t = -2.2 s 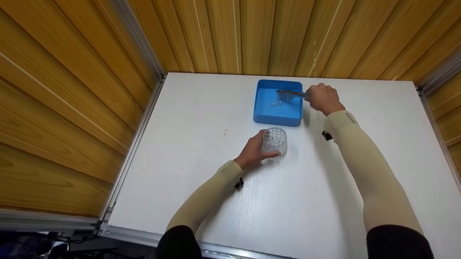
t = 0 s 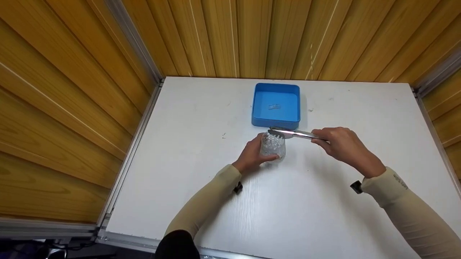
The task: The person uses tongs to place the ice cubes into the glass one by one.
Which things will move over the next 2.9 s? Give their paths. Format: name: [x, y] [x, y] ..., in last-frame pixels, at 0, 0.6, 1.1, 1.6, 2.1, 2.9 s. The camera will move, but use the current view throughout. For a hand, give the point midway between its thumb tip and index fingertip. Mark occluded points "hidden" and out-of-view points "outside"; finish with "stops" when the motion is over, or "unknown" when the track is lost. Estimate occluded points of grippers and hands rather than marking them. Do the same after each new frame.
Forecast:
metal tongs: [299, 134] [299, 135] [298, 134] [299, 135] [301, 126] [298, 106]
right hand: [316, 144] [316, 146] [315, 145] [315, 144] [316, 135] [312, 113]

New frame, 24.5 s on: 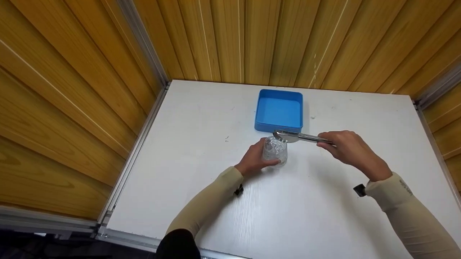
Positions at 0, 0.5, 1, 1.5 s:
metal tongs: [305, 137] [305, 140] [306, 141] [328, 119]
right hand: [322, 147] [321, 149] [321, 149] [341, 132]

